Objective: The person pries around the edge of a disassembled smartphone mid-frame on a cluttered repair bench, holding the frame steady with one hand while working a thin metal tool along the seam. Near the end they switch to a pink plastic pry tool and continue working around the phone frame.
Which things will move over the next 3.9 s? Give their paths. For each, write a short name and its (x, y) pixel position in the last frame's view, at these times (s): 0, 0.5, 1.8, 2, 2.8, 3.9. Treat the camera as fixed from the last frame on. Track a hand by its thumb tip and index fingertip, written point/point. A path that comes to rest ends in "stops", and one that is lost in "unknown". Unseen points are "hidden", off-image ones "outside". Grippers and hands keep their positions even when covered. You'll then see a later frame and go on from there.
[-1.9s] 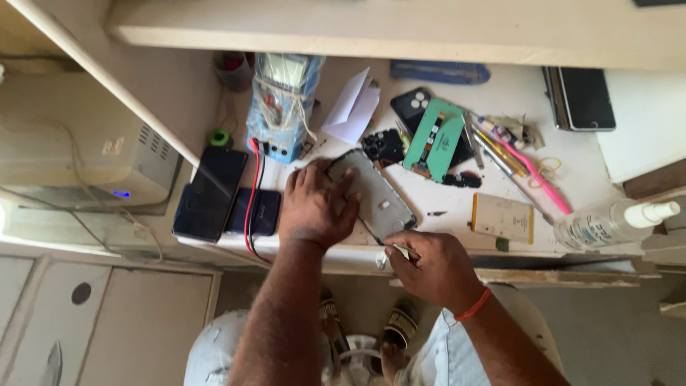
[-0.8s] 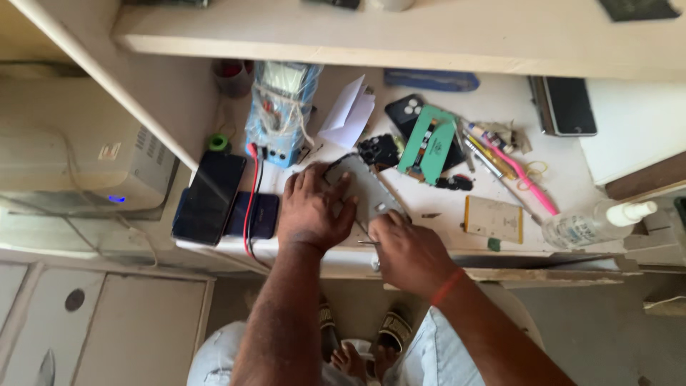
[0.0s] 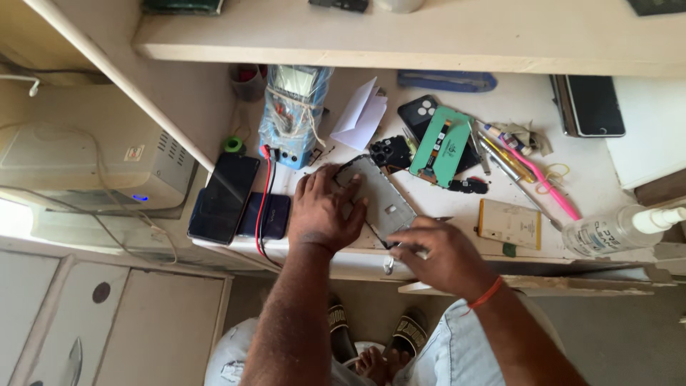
thin metal tweezers: (408, 249) (399, 250) (416, 253) (416, 253) (403, 251) (380, 226)
right hand: (392, 254)/(391, 240) (404, 253)/(397, 247) (400, 254)/(411, 248) (400, 254)/(410, 249) (388, 247)/(395, 245) (371, 220)/(374, 219)

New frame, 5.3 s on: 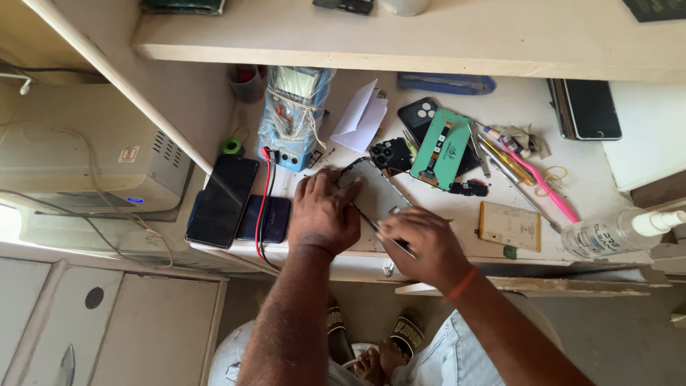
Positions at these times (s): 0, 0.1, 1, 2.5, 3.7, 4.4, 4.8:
thin metal tweezers: (397, 241) (384, 229) (403, 253) (424, 278) (461, 255) hidden hidden
right hand: (382, 238)/(386, 234) (373, 228)/(378, 224) (391, 248)/(390, 242) (415, 275)/(410, 268) (452, 252)/(449, 246) (398, 265)/(385, 233) (373, 233)/(365, 208)

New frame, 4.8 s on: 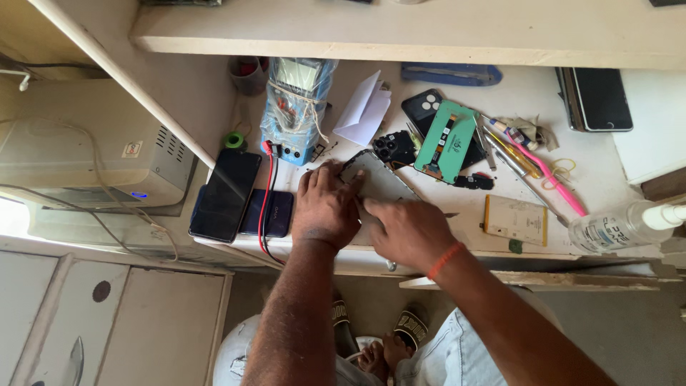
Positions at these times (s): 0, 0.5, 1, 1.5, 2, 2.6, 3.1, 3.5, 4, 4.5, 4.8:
thin metal tweezers: hidden (394, 224) (374, 202) (374, 213) (380, 235) (370, 211) (365, 215) (380, 224) (393, 239) (408, 256) (419, 242)
right hand: (377, 227)/(369, 201) (397, 232)/(383, 213) (374, 211)/(374, 193) (378, 224)/(371, 204) (382, 236)/(375, 209) (375, 212)/(376, 210) (373, 218)/(367, 215) (378, 225)/(380, 226) (379, 219)/(378, 219) (397, 250)/(393, 229) (416, 212)/(403, 208)

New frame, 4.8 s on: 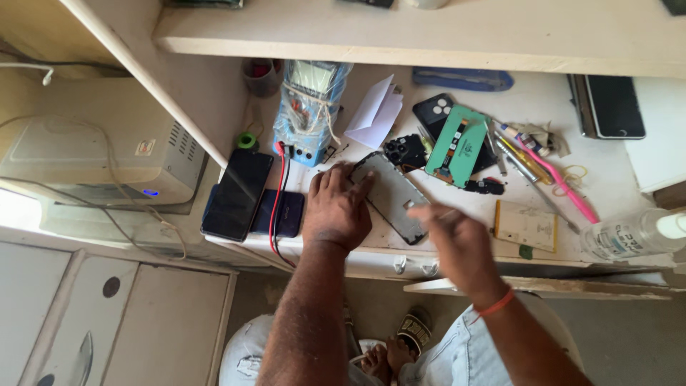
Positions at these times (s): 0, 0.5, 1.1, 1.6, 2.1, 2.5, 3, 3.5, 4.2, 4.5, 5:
grey smartphone mid-frame: (393, 197) (392, 199) (402, 192) (408, 200) (407, 201) (403, 197) stops
thin metal tweezers: (427, 246) (444, 223) (461, 218) (480, 217) (481, 205) (523, 208) (490, 209) (485, 209) (482, 209) (478, 210) (475, 210)
left hand: (360, 202)/(373, 176) (356, 196)/(363, 160) (373, 193)/(338, 144) (369, 203)/(350, 170) (371, 189)/(349, 176) (365, 190)/(347, 181) (365, 190)/(347, 181) (364, 190)/(344, 175) stops
right hand: (424, 216)/(412, 211) (426, 220)/(434, 209) (432, 217)/(450, 209) (451, 213)/(463, 206) (453, 197)/(457, 182) (565, 196)/(515, 185) (469, 215)/(472, 205) (464, 214)/(468, 212) (462, 214)/(465, 212) (457, 215)/(460, 213) (452, 217)/(457, 214)

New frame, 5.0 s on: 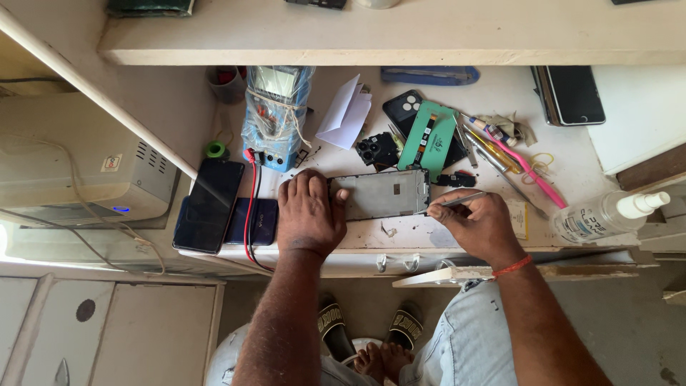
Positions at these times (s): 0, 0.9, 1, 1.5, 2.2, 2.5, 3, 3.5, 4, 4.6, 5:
thin metal tweezers: (452, 203) (447, 205) (439, 207) (443, 205) (438, 207) (444, 204) (449, 202) (434, 206) (448, 202) (437, 204) (441, 202)
right hand: (430, 211)/(435, 208) (425, 211)/(431, 208) (417, 214)/(421, 211) (424, 212)/(429, 209) (417, 213)/(422, 211) (422, 210)/(428, 207) (428, 208)/(435, 205) (413, 211)/(417, 210) (426, 207)/(432, 206) (420, 208)/(425, 207) (419, 205)/(426, 206)

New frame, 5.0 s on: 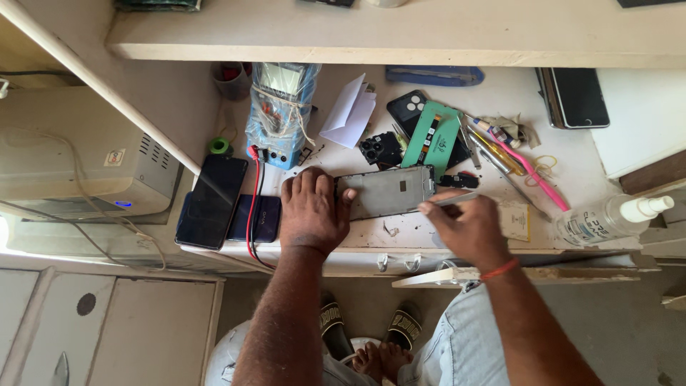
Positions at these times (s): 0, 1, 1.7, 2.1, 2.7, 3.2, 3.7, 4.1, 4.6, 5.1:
thin metal tweezers: (443, 203) (405, 211) (412, 208) (406, 209) (408, 211) (390, 221) (375, 214) (415, 200) (449, 187) (446, 189)
right hand: (421, 205)/(428, 207) (385, 215)/(390, 213) (394, 212)/(400, 210) (389, 212)/(394, 213) (391, 216)/(394, 215) (396, 222)/(385, 204) (393, 225)/(386, 213) (408, 201)/(415, 201) (435, 184)/(449, 166) (428, 179)/(434, 186)

